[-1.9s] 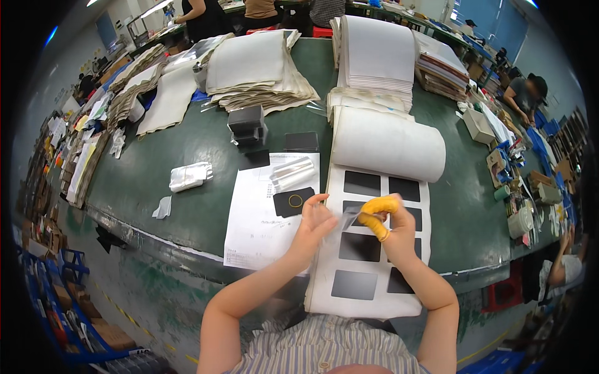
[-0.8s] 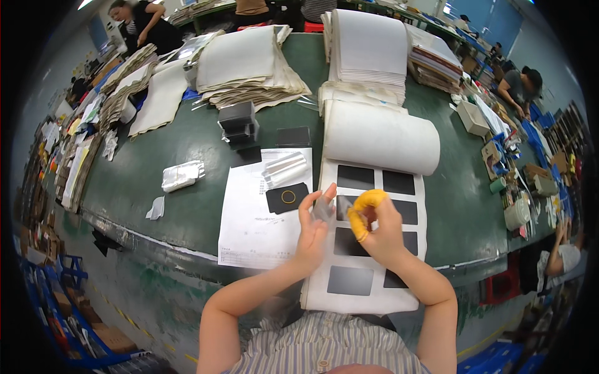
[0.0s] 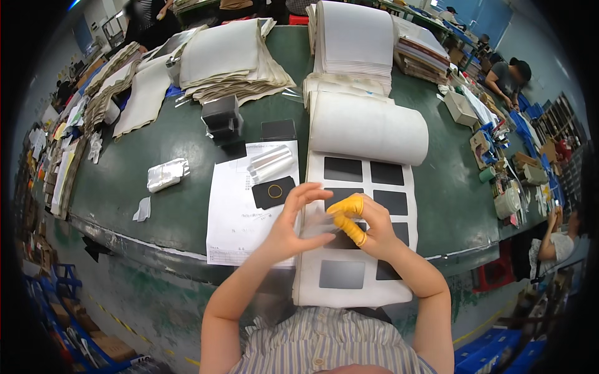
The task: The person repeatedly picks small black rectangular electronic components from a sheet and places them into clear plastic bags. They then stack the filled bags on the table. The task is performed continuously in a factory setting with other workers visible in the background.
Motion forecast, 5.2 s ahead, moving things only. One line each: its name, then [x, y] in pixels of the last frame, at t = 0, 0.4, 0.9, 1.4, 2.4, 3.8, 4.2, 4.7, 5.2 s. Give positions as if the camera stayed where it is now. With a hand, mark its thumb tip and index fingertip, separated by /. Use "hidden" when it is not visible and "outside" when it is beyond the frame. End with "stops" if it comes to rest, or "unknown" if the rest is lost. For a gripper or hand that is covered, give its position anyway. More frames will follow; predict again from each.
bunch of clear plastic bags: [318, 223] [320, 231] [317, 233] [321, 240] [290, 202] [303, 216] [309, 218] [303, 209] [286, 196]
black rectangular plate: [342, 241] [342, 241] [342, 241] [342, 241] [342, 241] [375, 214] [357, 218] [342, 226] [323, 219]
left hand: [331, 244]/[321, 186] [333, 247]/[338, 214] [334, 244]/[340, 220] [332, 241]/[346, 237] [291, 191]/[304, 184] [327, 237]/[321, 220] [330, 239]/[327, 232] [324, 223]/[321, 214] [311, 206]/[307, 193]
right hand: [336, 226]/[334, 211] [334, 232]/[328, 212] [335, 238]/[324, 217] [337, 231]/[331, 208] [363, 256]/[364, 221] [389, 223]/[389, 215] [369, 225]/[370, 214] [351, 229]/[358, 200] [356, 288]/[363, 255]

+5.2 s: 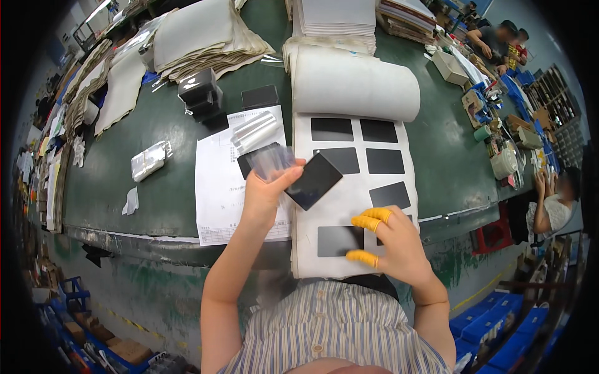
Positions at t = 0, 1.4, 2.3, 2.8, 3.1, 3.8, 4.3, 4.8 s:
bunch of clear plastic bags: [272, 163] [280, 174] [303, 190] [305, 195] [307, 196] [298, 179] [301, 178] [274, 170]
black rectangular plate: [314, 181] [333, 208] [333, 208] [333, 208] [333, 208] hidden hidden hidden
black rectangular plate: [340, 241] [371, 184] [373, 180] [363, 196] [355, 195] [329, 208] [326, 217] [326, 217]
left hand: [300, 171]/[295, 158] [287, 166]/[298, 156] [326, 205]/[322, 200] [332, 224]/[322, 201] [331, 220]/[324, 197] [321, 195]/[314, 176] [316, 181]/[317, 176] [293, 167]/[297, 161]
right hand: [357, 255]/[361, 219] [385, 201]/[398, 171] [386, 200]/[407, 168] [381, 210]/[399, 180] [374, 205]/[384, 178] [344, 213]/[357, 188] [396, 209]/[402, 184] [405, 212]/[401, 178]

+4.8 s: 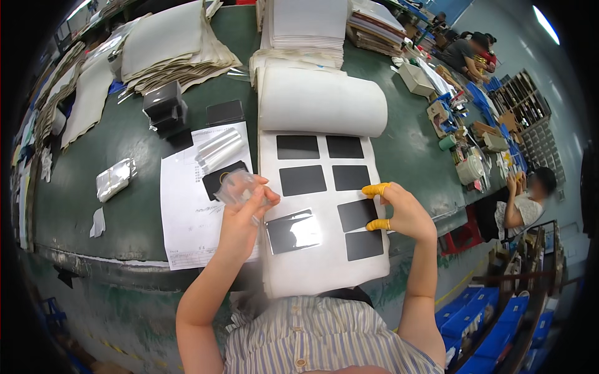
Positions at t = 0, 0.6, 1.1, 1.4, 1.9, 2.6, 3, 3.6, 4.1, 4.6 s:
bunch of clear plastic bags: [241, 192] [241, 194] [254, 200] [259, 204] [266, 208] [261, 198] [256, 195] [249, 204] [251, 197] [259, 204]
black rectangular plate: [358, 214] [369, 184] [345, 186] [346, 195] [323, 209] [298, 217] [296, 214] [300, 221] stops
black rectangular plate: [364, 244] [364, 244] [364, 244] [364, 244] [364, 244] [364, 244] [364, 244] [385, 243] [382, 206] [355, 188]
left hand: [259, 188]/[263, 182] [252, 186]/[265, 189] [283, 213]/[278, 204] [291, 225]/[281, 207] [297, 226]/[291, 221] [286, 214]/[279, 203] [277, 204]/[275, 198] [266, 202]/[269, 198] [266, 197]/[270, 184] [284, 215]/[281, 204]
right hand: [373, 226]/[368, 192] [384, 188]/[378, 184] [371, 195]/[358, 176] [372, 204]/[370, 178] [350, 211]/[348, 186] [318, 236]/[322, 202] [370, 266]/[377, 222] [383, 236]/[382, 223] [380, 209]/[374, 198] [368, 198]/[356, 178]

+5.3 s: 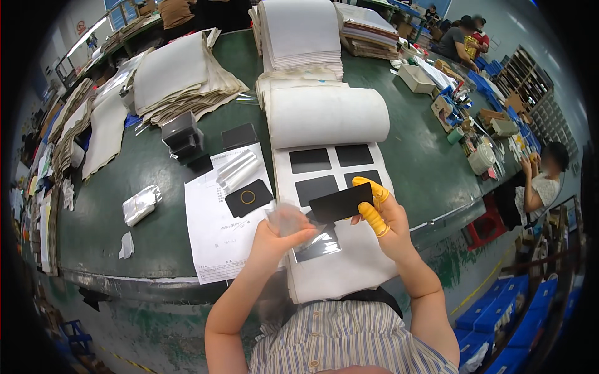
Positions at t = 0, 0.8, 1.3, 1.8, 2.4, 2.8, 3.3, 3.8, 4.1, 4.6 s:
bunch of clear plastic bags: [286, 221] [280, 212] [254, 203] [244, 201] [249, 202] [253, 203] [249, 198] [258, 207] [267, 210] [261, 203]
black rectangular plate: [342, 204] [322, 217] [315, 219] [315, 235] stops
black rectangular plate: [316, 189] [316, 189] [316, 189] [316, 189] [316, 189] [317, 191] [320, 185] [310, 201] [325, 179] [337, 161]
left hand: [312, 233]/[305, 224] [304, 224]/[297, 211] [272, 202]/[269, 194] [246, 197]/[241, 176] [256, 201]/[250, 179] [256, 201]/[255, 181] [262, 199]/[259, 183] [284, 210]/[279, 199] [272, 204]/[283, 198] [269, 203]/[273, 201]
right hand: [361, 209]/[357, 183] [341, 216]/[333, 190] [333, 223]/[328, 188] [338, 209]/[335, 182] [334, 200]/[324, 174] [334, 203]/[324, 175] [333, 203]/[325, 166] [325, 219]/[308, 183] [334, 189]/[331, 177] [361, 168]/[352, 167]

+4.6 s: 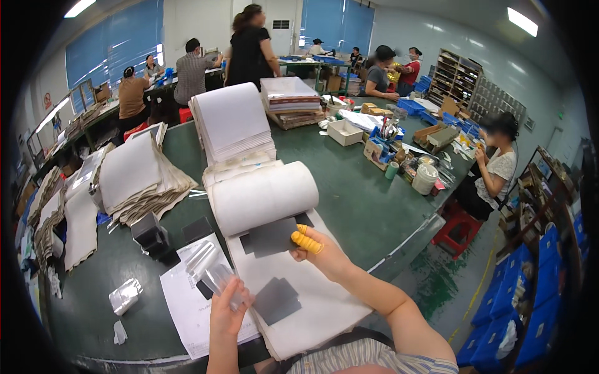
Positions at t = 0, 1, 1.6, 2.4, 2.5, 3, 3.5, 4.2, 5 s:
bunch of clear plastic bags: [226, 284] [238, 286] [225, 283] [238, 287] [241, 289] [226, 283] [223, 282] [237, 286] [237, 288]
black rectangular plate: [273, 237] [269, 266] [271, 280] [273, 289] [273, 291] [273, 291] [273, 291] [273, 291] hidden
black rectangular plate: [310, 244] [310, 244] [310, 244] [331, 247] [331, 249] [324, 235] [290, 239] [282, 244] [273, 275]
left hand: [231, 282]/[235, 281] [262, 292]/[251, 283] [251, 291]/[239, 281] [257, 288]/[251, 283] [254, 284]/[249, 282] [238, 281]/[237, 276] [241, 282]/[241, 276] [254, 287]/[255, 285] [258, 293]/[254, 291]
right hand: [297, 237]/[290, 238] [290, 259]/[284, 248] [274, 277]/[268, 260] [336, 256]/[339, 238] [340, 262]/[342, 243] [337, 254]/[339, 224] [316, 235]/[303, 228] [298, 252]/[291, 237] [285, 272]/[275, 249]

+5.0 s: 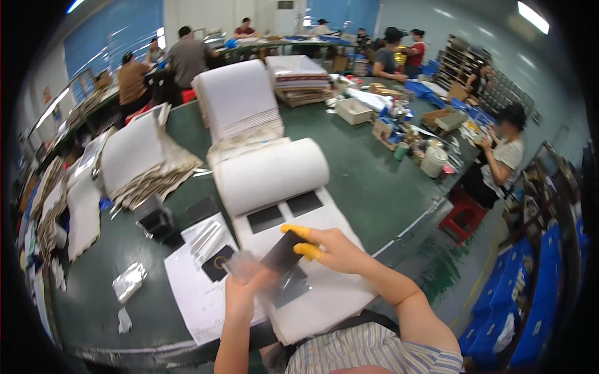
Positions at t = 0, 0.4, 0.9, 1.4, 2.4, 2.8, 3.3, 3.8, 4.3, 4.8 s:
bunch of clear plastic bags: [245, 268] [237, 263] [227, 252] [245, 265] [225, 259] [229, 260] [229, 263] [229, 261] [238, 265] [250, 271]
black rectangular plate: [283, 254] [281, 259] [270, 268] [277, 273] [279, 275] [279, 275] [279, 275] [279, 275] [279, 275] hidden
black rectangular plate: [265, 219] [265, 219] [265, 219] [264, 218] [267, 221] [272, 238] [266, 246] [275, 224] [280, 229] [274, 253]
left hand: [267, 273]/[262, 271] [260, 268]/[249, 258] [251, 261]/[244, 252] [262, 264]/[259, 260] [242, 257]/[236, 248] [241, 258]/[238, 249] [242, 261]/[239, 247] [246, 261]/[246, 250] [264, 269]/[260, 265] [275, 275]/[266, 273]
right hand: [296, 251]/[286, 227] [290, 259]/[280, 230] [273, 225]/[271, 206] [268, 229]/[266, 204] [275, 227]/[275, 210] [285, 231]/[277, 219] [288, 257]/[271, 232] [294, 218]/[291, 226] [301, 223]/[294, 226] [291, 244]/[286, 240]

